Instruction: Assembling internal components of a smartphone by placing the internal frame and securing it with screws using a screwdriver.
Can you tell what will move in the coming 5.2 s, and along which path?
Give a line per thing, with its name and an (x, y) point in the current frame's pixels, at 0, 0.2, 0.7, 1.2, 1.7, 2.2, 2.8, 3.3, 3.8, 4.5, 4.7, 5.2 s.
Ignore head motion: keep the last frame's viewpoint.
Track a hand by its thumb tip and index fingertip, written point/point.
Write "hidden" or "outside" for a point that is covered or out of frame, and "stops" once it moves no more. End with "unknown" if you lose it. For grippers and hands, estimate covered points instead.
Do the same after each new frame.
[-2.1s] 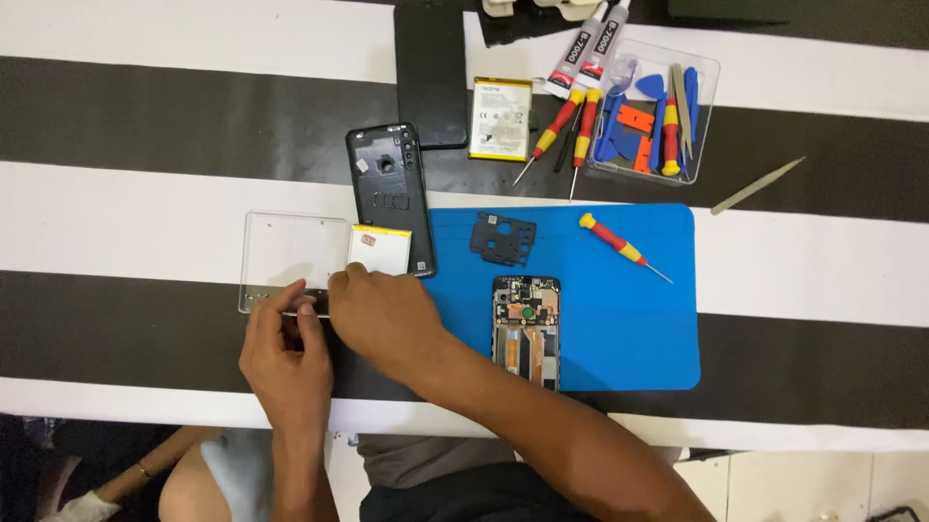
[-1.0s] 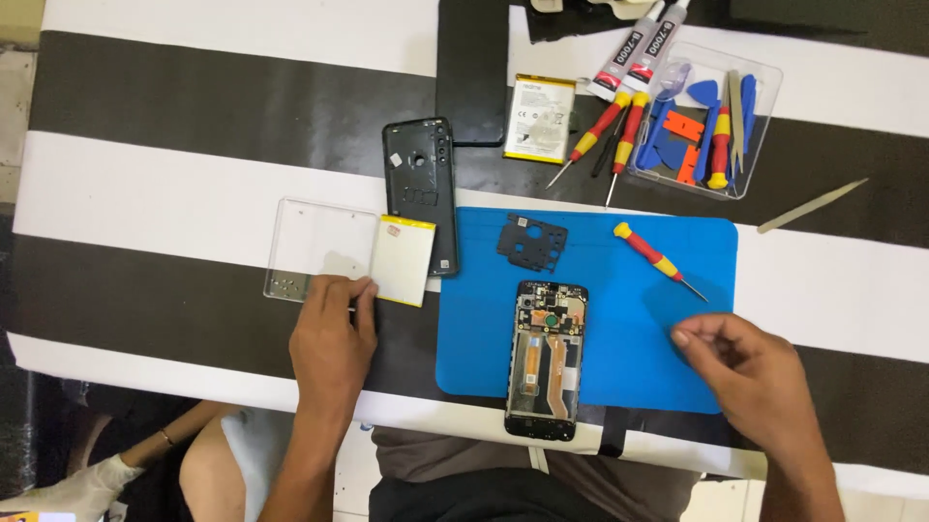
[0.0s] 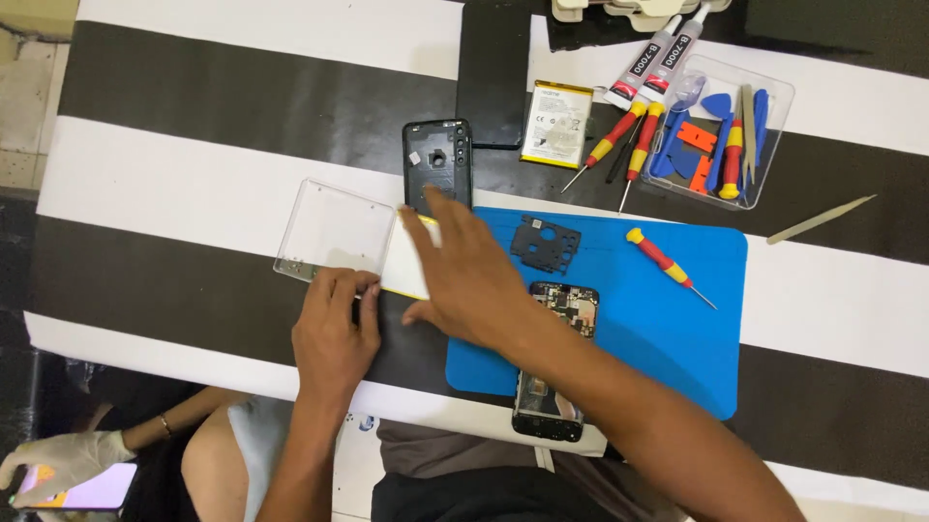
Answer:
white battery with yellow edges: (411, 255) (416, 268) (474, 268) (488, 279) (524, 264) (719, 247) (833, 214) (760, 249) (731, 244) (718, 361) (696, 364) (728, 369)
black phone back cover: (438, 181) (445, 193) (474, 200) (487, 198) (487, 198) (485, 203) (463, 212) stops
left hand: (373, 285)/(372, 283) (371, 285)/(374, 278) (383, 261)/(383, 272) (328, 250)/(331, 255) (360, 254)/(369, 232) (474, 274)/(482, 246) (439, 292)/(465, 280) (499, 284)/(517, 272) (579, 395)/(583, 353) (572, 388)/(595, 355) (567, 383)/(585, 345) (566, 378)/(578, 335)
right hand: (411, 321)/(404, 210) (426, 311)/(407, 221) (471, 320)/(468, 205) (478, 338)/(453, 222) (516, 332)/(475, 213) (681, 274)/(665, 202) (788, 242)/(807, 159) (695, 277)/(735, 201) (658, 308)/(714, 191) (662, 436)/(699, 305) (644, 427)/(678, 320) (655, 336)/(674, 282)

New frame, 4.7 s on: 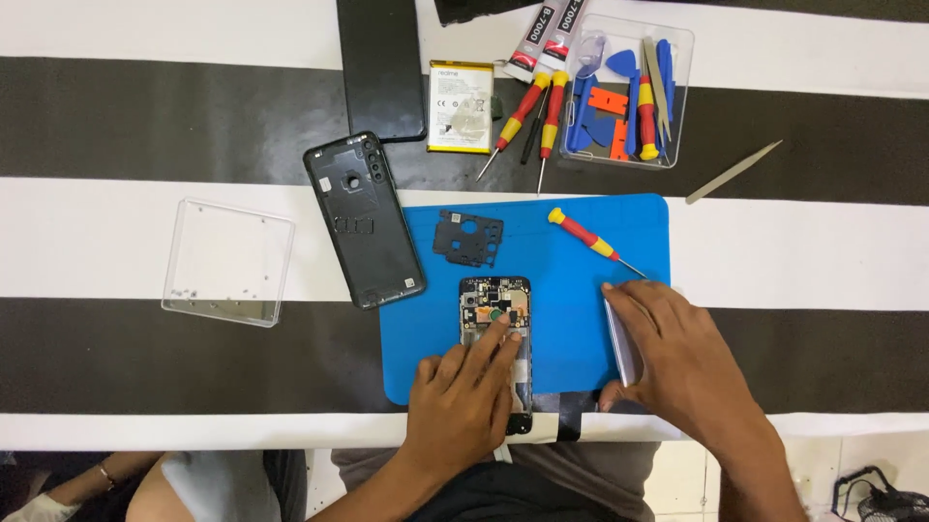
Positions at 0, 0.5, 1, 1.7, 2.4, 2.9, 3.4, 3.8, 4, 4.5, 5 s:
white battery with yellow edges: (621, 342) (659, 381) stops
black internal frame plate: (467, 238) (467, 238) (465, 236) (504, 257) (512, 327) (513, 309) (506, 302) (531, 279) (550, 271) (613, 230) (637, 224)
left hand: (506, 376)/(518, 335) (504, 372)/(509, 327) (471, 374)/(474, 344) (464, 365)/(462, 333) (497, 346)/(487, 364) (458, 349)/(460, 323) (461, 340)/(462, 315) (467, 345)/(478, 329) (464, 354)/(482, 330) stops
right hand: (592, 400)/(609, 291) (585, 313)/(598, 256) (480, 263)/(482, 204) (529, 259)/(516, 227) (528, 333)/(509, 298) (535, 302)/(518, 267) (532, 297)/(519, 272) (552, 280)/(548, 249) (571, 274)/(567, 244) (631, 234)/(635, 205) (658, 228)/(664, 202)

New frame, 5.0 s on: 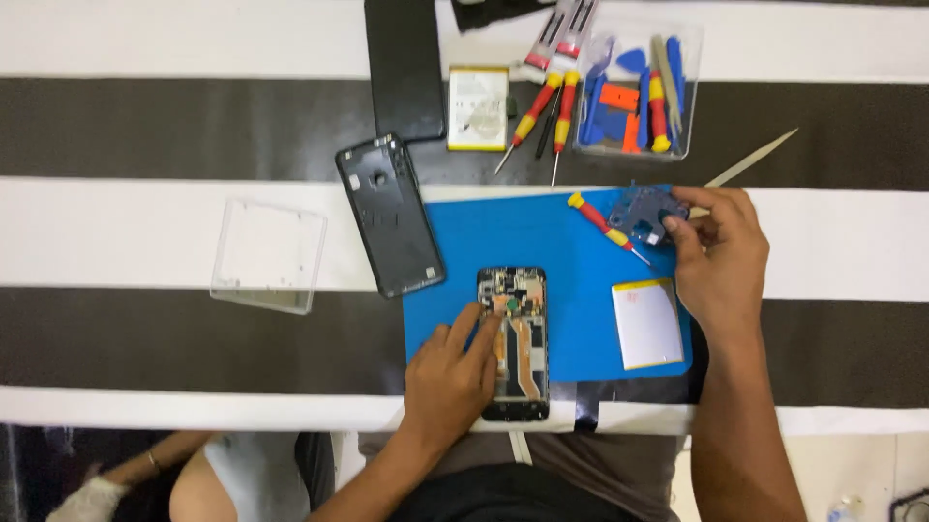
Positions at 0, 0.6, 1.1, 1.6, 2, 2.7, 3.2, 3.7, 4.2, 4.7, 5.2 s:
black internal frame plate: (647, 213) (689, 197) (686, 191) (675, 187) (676, 197) stops
left hand: (480, 340)/(498, 314) (493, 338)/(501, 311) (497, 351)/(500, 305) (507, 354)/(504, 310) (501, 346)/(502, 315) (495, 360)/(497, 323) (491, 360)/(501, 321) (486, 363)/(497, 321) (495, 359)/(502, 319) stops
right hand: (670, 218)/(675, 192) (722, 205)/(727, 182) (718, 196)/(726, 179) (662, 222)/(665, 213) (582, 257)/(581, 244) (579, 268)/(575, 253) (582, 268)/(579, 254) (589, 267)/(583, 250) (574, 324)/(561, 306) (556, 344)/(553, 322) (522, 326)/(524, 309)

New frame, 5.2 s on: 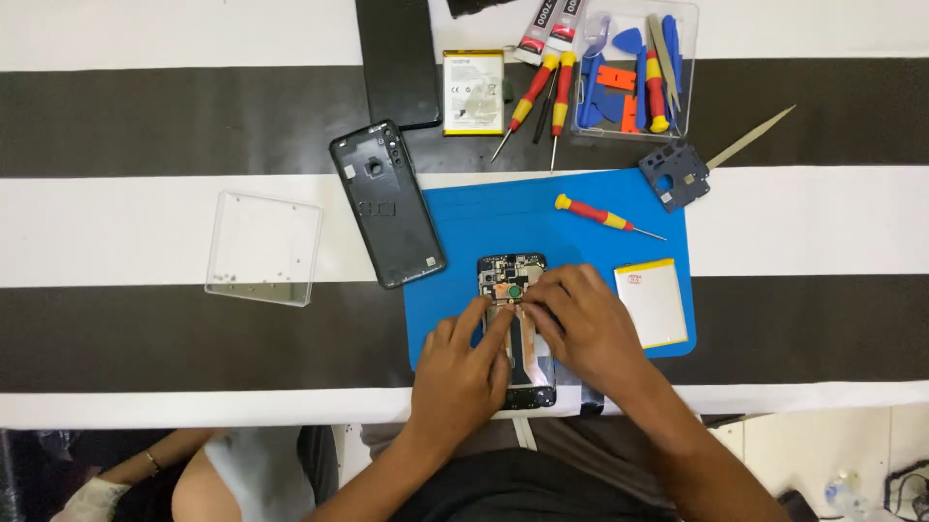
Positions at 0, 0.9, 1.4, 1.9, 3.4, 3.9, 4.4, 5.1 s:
red and yellow screwdriver: (605, 218) (605, 218) (605, 218) (605, 218) (605, 218) (605, 218) (605, 218) (614, 189)
right hand: (524, 309)/(525, 292) (536, 321)/(519, 301) (563, 307)/(557, 274) (652, 254)/(647, 226) (655, 245)/(648, 225) (661, 239)/(654, 224) (657, 238)/(649, 223) (589, 215)/(605, 182)

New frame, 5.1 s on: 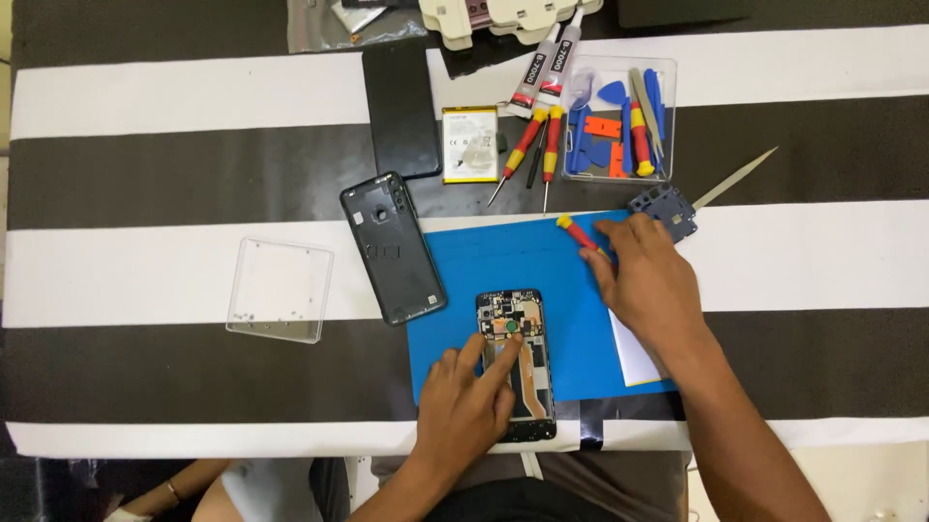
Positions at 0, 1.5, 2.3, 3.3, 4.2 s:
red and yellow screwdriver: (588, 241) (568, 359) stops
right hand: (582, 254)/(597, 222) (586, 373)/(585, 366) (562, 377)/(563, 369) (559, 371)/(576, 382) (561, 373)/(575, 381)

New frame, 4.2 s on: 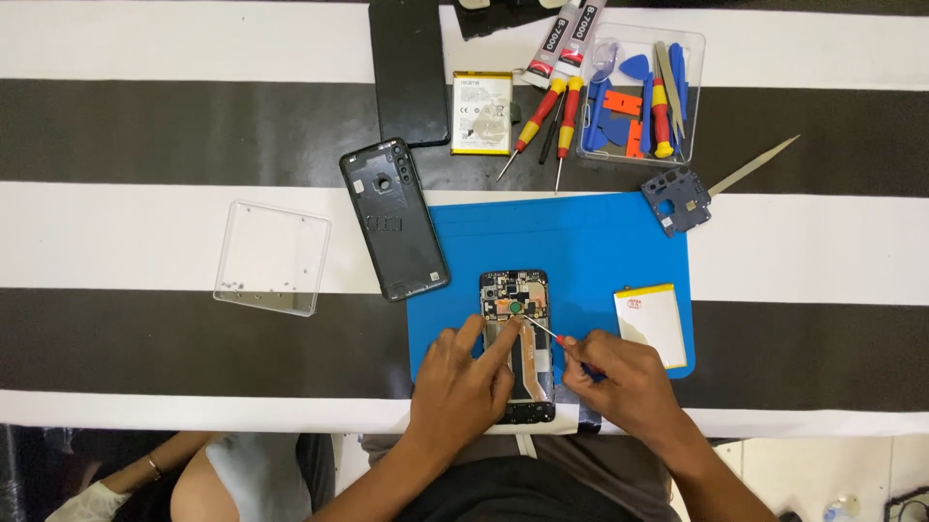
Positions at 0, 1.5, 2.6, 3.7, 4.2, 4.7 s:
red and yellow screwdriver: (569, 344) (603, 340) (612, 258) (616, 259) (644, 238) (619, 227)
left hand: (496, 355)/(514, 322) (494, 358)/(515, 321) (518, 336)/(533, 300) (511, 334)/(522, 295) (505, 335)/(515, 301) (486, 315)/(497, 291)
right hand: (562, 357)/(576, 365) (607, 357)/(588, 331) (596, 275)/(598, 247) (598, 280)/(610, 250) (630, 259)/(641, 222) (606, 255)/(642, 172)

